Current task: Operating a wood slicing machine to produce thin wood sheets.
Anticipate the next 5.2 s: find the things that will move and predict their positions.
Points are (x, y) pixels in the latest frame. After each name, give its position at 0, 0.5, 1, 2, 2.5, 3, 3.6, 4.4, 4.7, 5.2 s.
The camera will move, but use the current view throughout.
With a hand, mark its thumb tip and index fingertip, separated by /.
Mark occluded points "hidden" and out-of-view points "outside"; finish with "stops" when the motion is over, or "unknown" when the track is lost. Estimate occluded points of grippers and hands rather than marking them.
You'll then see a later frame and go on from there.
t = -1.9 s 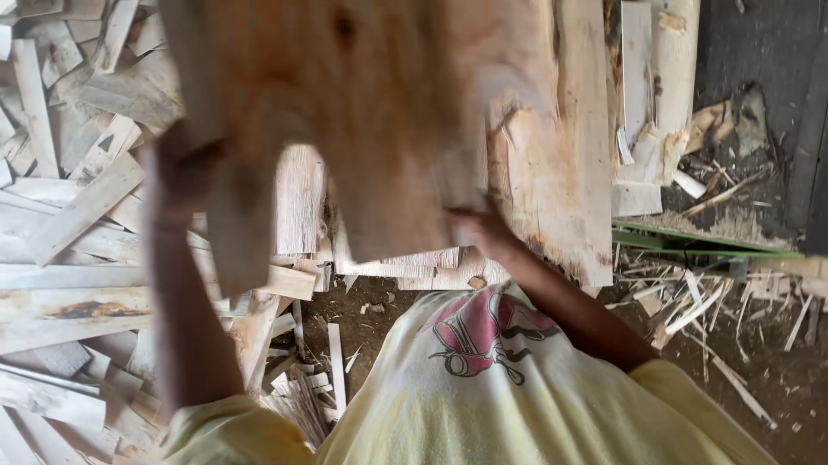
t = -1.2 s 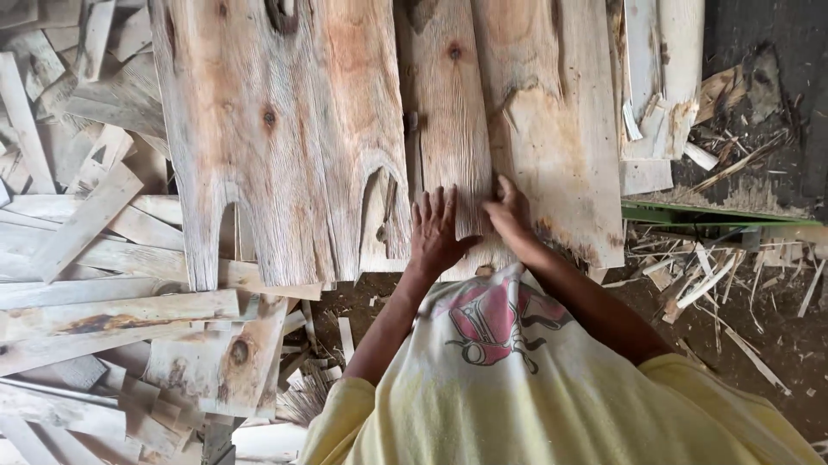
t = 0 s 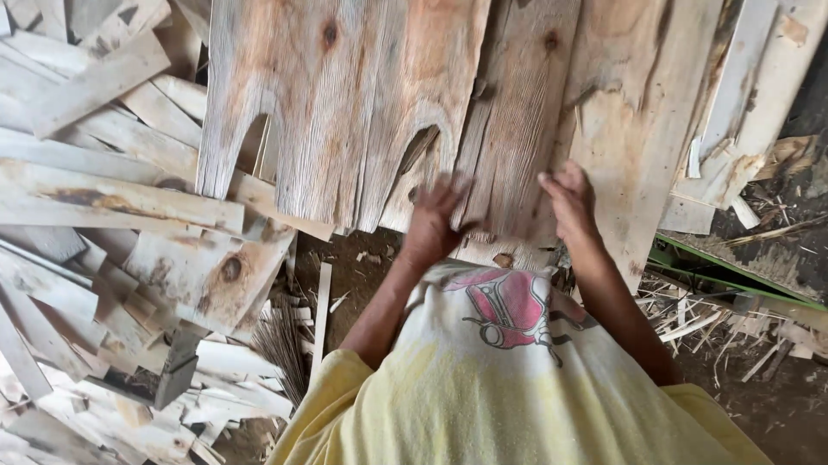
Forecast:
wide veneer sheet with two arched notches: (336, 84) (339, 65) (404, 72) (513, 94) (540, 92) (573, 90) (572, 97) (579, 72) (624, 64) (634, 73)
left hand: (474, 223)/(465, 174) (314, 194)/(280, 192) (355, 226)/(304, 223) (394, 146)/(357, 134) (398, 136)/(384, 142) (461, 150)/(450, 118) (446, 162)/(448, 134) (436, 149)/(444, 128) (466, 155)/(476, 113) (463, 129)/(466, 119)
right hand: (543, 168)/(553, 155) (436, 122)/(460, 111) (515, 133)/(515, 131) (636, 158)/(649, 132) (659, 166)/(679, 142) (650, 197)/(668, 187) (652, 196)/(686, 189) (650, 198)/(688, 174) (663, 213)/(683, 186) (652, 222)/(707, 218)

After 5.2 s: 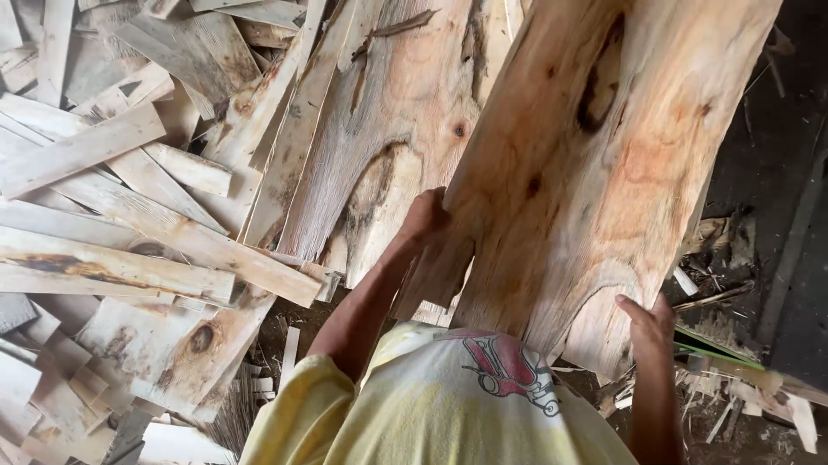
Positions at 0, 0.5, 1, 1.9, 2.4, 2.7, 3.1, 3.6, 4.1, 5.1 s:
wide veneer sheet with two arched notches: (589, 174) (516, 130) (219, 77) (229, 110) stops
torn jagged veneer sheet: (395, 123) (395, 123) (395, 123) (478, 184) (476, 173) (514, 188) (519, 199) (505, 191) (505, 190) (472, 193)
left hand: (446, 210)/(447, 202) (356, 171)/(357, 144) (220, 186)/(212, 177) (465, 276)/(451, 246) (374, 221)/(333, 204) (405, 253)/(396, 244) (418, 224)/(426, 213) (408, 192)/(416, 197) (386, 181)/(392, 188) (344, 196)/(369, 192)
right hand: (615, 297)/(660, 293) (592, 230)/(617, 201) (473, 207)/(492, 178) (530, 263)/(537, 247) (555, 197)/(560, 198) (615, 201)/(624, 196) (619, 222)/(622, 219) (590, 206)/(592, 192) (592, 185)/(592, 183) (530, 198)/(539, 182)

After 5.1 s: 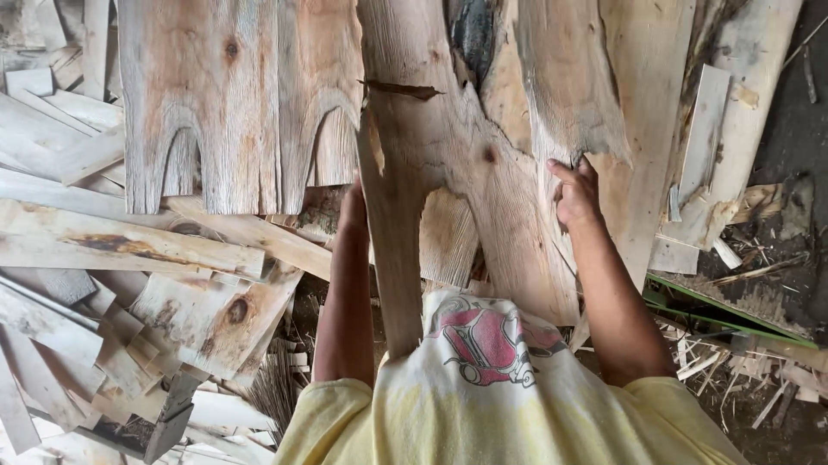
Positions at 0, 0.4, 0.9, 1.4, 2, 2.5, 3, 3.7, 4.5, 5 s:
torn jagged veneer sheet: (489, 161) (499, 166) (506, 180) (503, 185) (494, 205) (490, 196) (388, 240) (383, 145) hidden hidden
left hand: (359, 170)/(384, 166) (417, 171)/(407, 175) (426, 185)/(432, 173) (462, 211)/(453, 199) (416, 205)/(414, 191) (421, 207)/(417, 195) (305, 338)/(284, 326) (332, 430)/(244, 428) unknown
right hand: (549, 164)/(559, 147) (555, 185)/(559, 180) (538, 219)/(540, 215) (528, 224)/(530, 216) (540, 218)/(540, 214) (527, 217)/(545, 218) (439, 223)/(457, 223) (455, 76)/(478, 59) unknown

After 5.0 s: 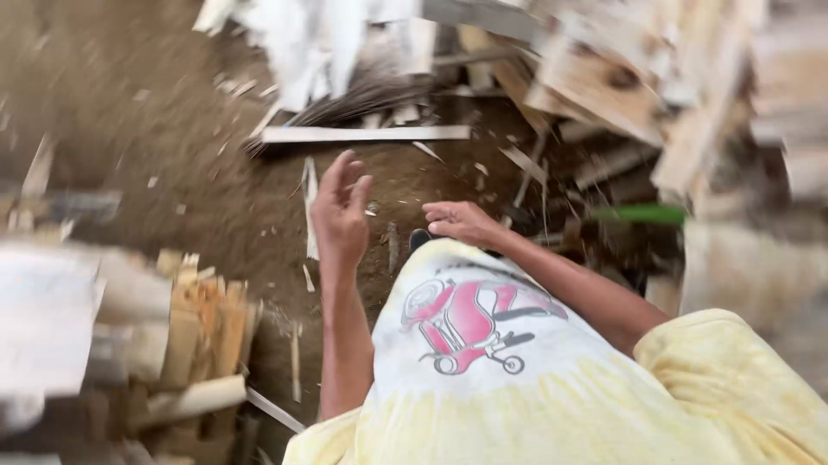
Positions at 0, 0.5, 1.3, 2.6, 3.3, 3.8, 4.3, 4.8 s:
wide veneer sheet with two arched notches: (366, 66) (366, 66) (366, 66) (371, 86) (352, 66) (371, 51) (387, 50) outside
left hand: (374, 183)/(361, 156) (332, 175)/(338, 158) (300, 101)/(304, 106) (287, 151)/(292, 155) (283, 138)/(291, 139) (307, 128)/(316, 130) (319, 118)/(329, 120) (263, 34)/(274, 31)
right hand: (438, 231)/(430, 212) (360, 203)/(365, 196) (337, 171)/(352, 169) (381, 132)/(381, 124) (321, 95)/(334, 85) (372, 84)/(397, 81) (373, 130)/(389, 132) (326, 58)/(345, 57)

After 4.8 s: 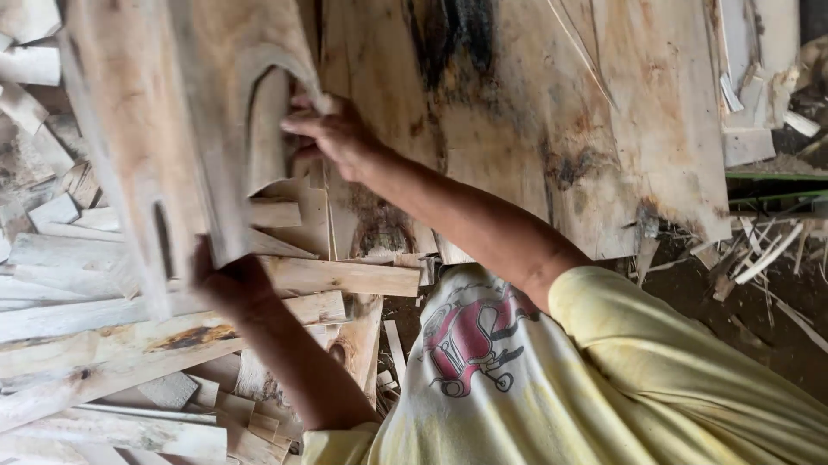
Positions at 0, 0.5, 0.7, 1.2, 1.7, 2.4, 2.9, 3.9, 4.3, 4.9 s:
wide veneer sheet with two arched notches: (181, 116) (207, 142) stops
thin wood strip: (580, 49) (580, 49) (580, 49) (595, 11) (603, 20) (667, 29) (703, 21) (735, 64) (761, 65) hidden
left hand: (203, 245)/(202, 228) (395, 262)/(368, 245) (504, 263)/(488, 226) (515, 258)/(511, 212) (511, 253)/(512, 207) (499, 256)/(509, 209) (492, 261)/(507, 217) (559, 237)/(543, 191) (620, 134)/(602, 102) (605, 128)/(581, 92)
right hand: (287, 131)/(291, 111) (545, 145)/(555, 124) (590, 96)/(612, 70) (609, 82)/(611, 75) (610, 69)/(606, 70) (626, 94)/(622, 96) (637, 103)/(631, 107) (682, 78)/(680, 76) (674, 135)/(664, 139) outside

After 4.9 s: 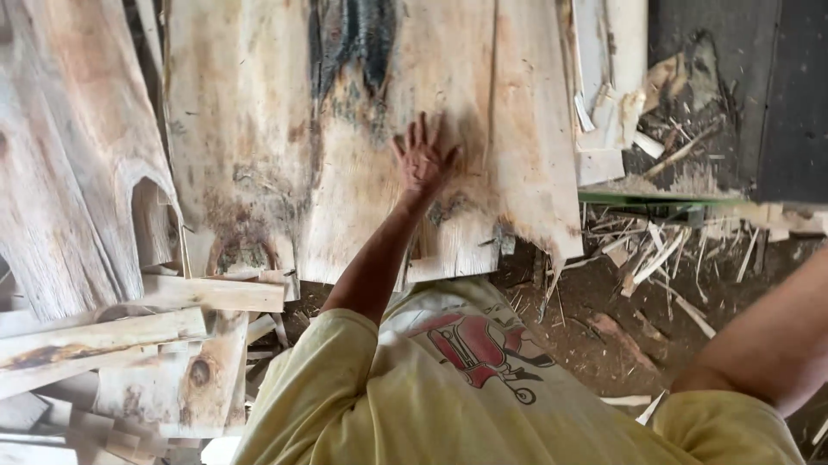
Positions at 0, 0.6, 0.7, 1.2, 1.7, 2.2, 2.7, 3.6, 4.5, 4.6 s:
dark bark piece: (360, 45) (360, 45) (361, 18) outside (399, 44) (421, 144) hidden hidden hidden hidden
pale veneer sheet with dark-edged hole: (382, 142) (382, 142) (382, 142) (382, 142) (382, 142) (382, 142) (375, 129) (457, 184) (606, 161) (631, 152)
left hand: (459, 148)/(436, 111) (362, 42)/(319, 29) (356, 37)/(324, 32) outside (404, 84)/(403, 86) (404, 191)/(398, 180) (346, 261)/(295, 276) (422, 355)/(424, 343) (564, 342)/(564, 328) (585, 336)/(586, 324)
right hand: (814, 158)/(769, 169) (421, 146)/(449, 110) (415, 150)/(441, 113) (414, 157)/(437, 123) (454, 143)/(466, 120) (440, 156)/(436, 154) (818, 1)/outside (592, 266)/(579, 247) (792, 251)/(778, 204) (823, 230)/(812, 196)

